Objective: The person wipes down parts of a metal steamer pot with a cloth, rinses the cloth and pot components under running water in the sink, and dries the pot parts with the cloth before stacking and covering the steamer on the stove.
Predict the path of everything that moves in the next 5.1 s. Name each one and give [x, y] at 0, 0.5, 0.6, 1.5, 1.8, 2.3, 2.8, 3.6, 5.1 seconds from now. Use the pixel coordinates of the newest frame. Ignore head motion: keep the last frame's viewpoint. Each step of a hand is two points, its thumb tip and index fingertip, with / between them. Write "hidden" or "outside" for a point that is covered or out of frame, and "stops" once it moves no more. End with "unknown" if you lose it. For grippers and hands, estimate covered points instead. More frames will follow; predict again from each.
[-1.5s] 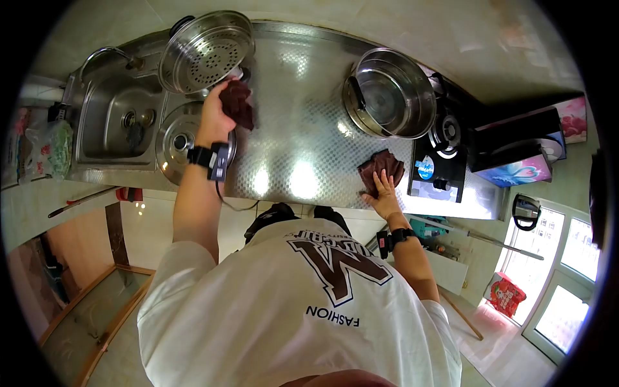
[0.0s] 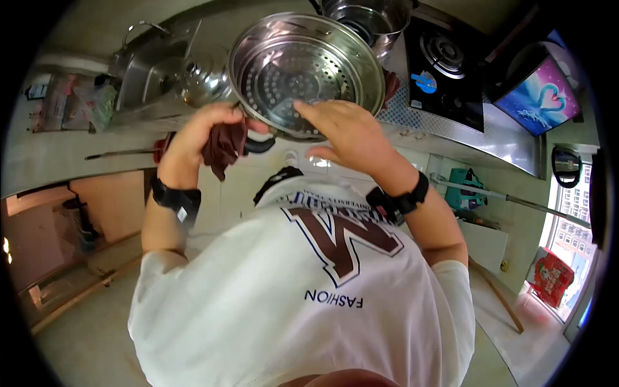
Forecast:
perforated steel steamer basket: [306, 77] [269, 43] [263, 40] [263, 45] [259, 34] [265, 45] [260, 57] [272, 53] [278, 52]
dark brown cloth: [224, 145] [159, 95] [177, 109] [224, 15] [259, 25] [261, 15] [244, 39] [250, 35] [266, 25]
left hand: [241, 108]/[260, 119] [139, 84]/[162, 71] [156, 95]/[181, 86] [208, 41]/[228, 25] [261, 41]/[254, 10] [263, 22]/outside [244, 43]/[233, 25] [263, 59]/[264, 37] [259, 26]/[261, 30]
right hand: [316, 146]/[304, 112] [284, 52]/[284, 47] [276, 43]/[278, 40] [284, 22]/[275, 34] [286, 13]/[273, 27] [274, 21]/[269, 39] [285, 14]/[276, 40] [278, 28]/[276, 22] [289, 30]/[283, 14]

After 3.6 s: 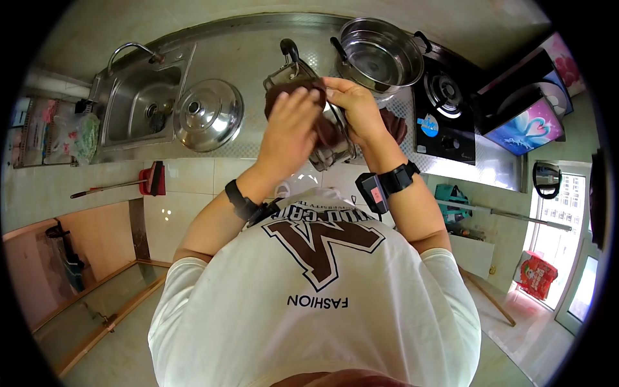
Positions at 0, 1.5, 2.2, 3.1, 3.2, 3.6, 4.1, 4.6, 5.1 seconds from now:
perforated steel steamer basket: [314, 118] [326, 122] [321, 123] [304, 119] [300, 120] [297, 119] [294, 120] stops
dark brown cloth: [298, 99] [308, 83] [299, 82] [244, 95] [257, 83] [261, 90] [276, 81] [267, 86] [278, 95]
left hand: [312, 131]/[316, 106] [303, 85]/[299, 85] [297, 80]/[294, 77] [238, 76]/[242, 75] [254, 70]/[259, 67] [271, 80]/[273, 82] [270, 76]/[274, 68] [264, 87]/[268, 80] [269, 88]/[271, 87]
right hand: [326, 93]/[320, 80] [340, 99]/[335, 78] [327, 97]/[319, 78] [323, 98]/[313, 84] [319, 98]/[308, 85] [318, 94]/[307, 86] [316, 104]/[304, 101] [312, 96]/[303, 93] [304, 103]/[299, 66]

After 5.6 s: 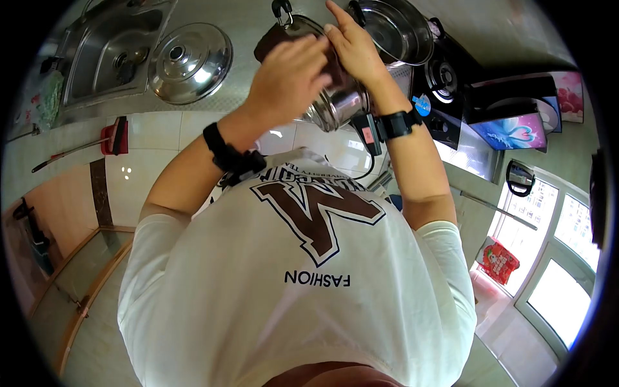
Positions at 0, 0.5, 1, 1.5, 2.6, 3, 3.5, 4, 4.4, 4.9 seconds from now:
perforated steel steamer basket: [324, 82] [318, 72] [322, 77] [310, 66] [313, 72] [302, 51] [302, 52] [311, 48] [309, 62] [319, 69]
dark brown cloth: [295, 46] [291, 34] [305, 29] [258, 11] [324, 38] [334, 49] [315, 12] [332, 43] [309, 16] [312, 14]
left hand: [327, 81]/[324, 57] [313, 43]/[307, 31] [323, 42]/[311, 34] outside [320, 30]/[305, 2] [328, 74]/[332, 46] [305, 6]/outside [318, 49]/[329, 26] [300, 16]/[296, 3] [298, 10]/[294, 19]
right hand: [324, 29]/[337, 1] [352, 64]/[346, 68] [354, 73]/[353, 81] [350, 62]/[349, 71] [342, 61]/[341, 65] [343, 53]/[341, 55] [339, 76]/[325, 73] [332, 81]/[333, 64] [330, 94]/[327, 71] [346, 124]/[343, 94]

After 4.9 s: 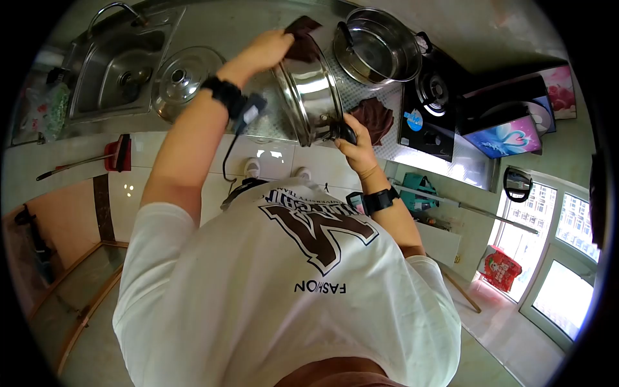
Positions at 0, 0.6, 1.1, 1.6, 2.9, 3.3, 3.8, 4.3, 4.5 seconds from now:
perforated steel steamer basket: [309, 92] [321, 89] [319, 83] [305, 62] [324, 88] [336, 98] [349, 104] [351, 118] [354, 125]
dark brown cloth: [301, 39] [332, 58] [322, 38] [319, 77] [333, 73] [314, 55] [375, 116] [386, 130] [372, 85]
left hand: [288, 36]/[285, 44] [324, 59]/[323, 37] [317, 31]/[306, 31] [313, 104]/[324, 74] [322, 71]/[330, 45] [304, 49]/[302, 54] [368, 138]/[377, 110] [371, 136]/[383, 115] [360, 83]/[360, 64]
right hand: [335, 142]/[332, 114] [342, 134]/[341, 109] [339, 117]/[337, 94] [330, 101]/[326, 81] [347, 141]/[344, 114] [361, 162]/[359, 139] [390, 117]/[372, 124] [382, 146]/[370, 152] [382, 131]/[367, 139]

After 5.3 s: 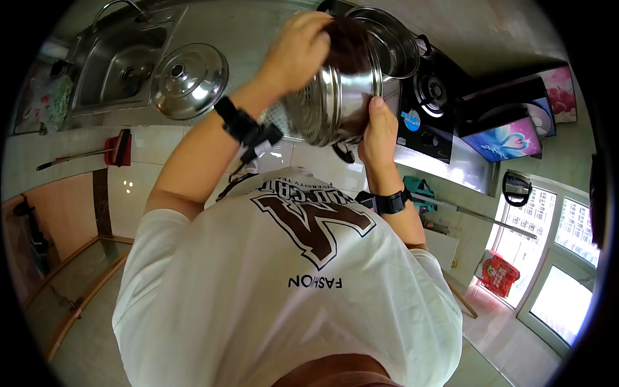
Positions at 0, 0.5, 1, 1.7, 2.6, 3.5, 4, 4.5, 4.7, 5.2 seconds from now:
perforated steel steamer basket: [334, 87] [333, 82] [346, 77] [349, 76] [300, 84] [312, 80] [314, 78] [317, 80] [321, 96] [338, 107]
dark brown cloth: [345, 44] [363, 102] [253, 56] [261, 38] [235, 46] [300, 73] [302, 42] [337, 69] [305, 40] [359, 81]
left hand: [323, 37]/[330, 22] [349, 119]/[364, 101] [261, 55]/[285, 55] [259, 36]/[275, 33] [234, 43]/[243, 39] [305, 93]/[310, 68] [298, 40]/[299, 28] [325, 77]/[327, 52] [300, 44]/[293, 59] [343, 88]/[341, 72]
right hand: [376, 98]/[356, 92] [387, 103]/[367, 100] [421, 117]/[401, 93] [449, 77]/[426, 65] [398, 112]/[367, 97] [334, 107]/[326, 90] [335, 105]/[329, 86] [340, 118]/[336, 110] [346, 134]/[341, 124] [364, 94]/[359, 92]

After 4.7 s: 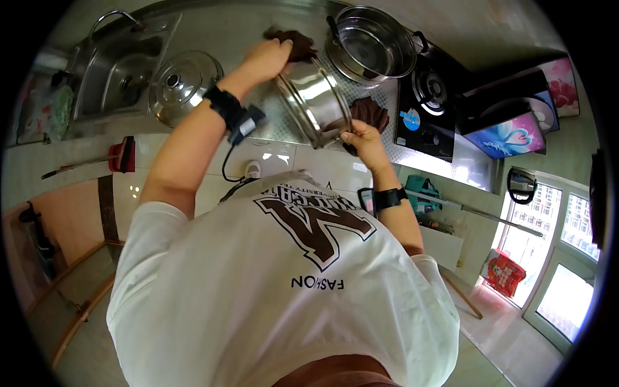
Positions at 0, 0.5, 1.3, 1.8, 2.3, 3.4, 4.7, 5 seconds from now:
perforated steel steamer basket: [313, 100] [329, 111] [327, 109] [323, 101] [321, 103] [327, 106] [331, 106] [333, 108]
dark brown cloth: [294, 45] [348, 83] [336, 66] [331, 83] [261, 61] [326, 65] [320, 54] [327, 75]
left hand: [288, 49]/[283, 64] [332, 91]/[330, 75] [325, 84]/[314, 85] [324, 101]/[326, 83] [246, 53]/[258, 51] [310, 65]/[310, 56] [321, 72]/[316, 61] [330, 95]/[335, 71]
right hand: [340, 137]/[335, 127] [355, 96]/[350, 94] [350, 87]/[347, 88] [350, 80]/[344, 83] [353, 85]/[350, 91] [355, 95]/[352, 100] [363, 104]/[354, 111] [363, 106]/[354, 115]

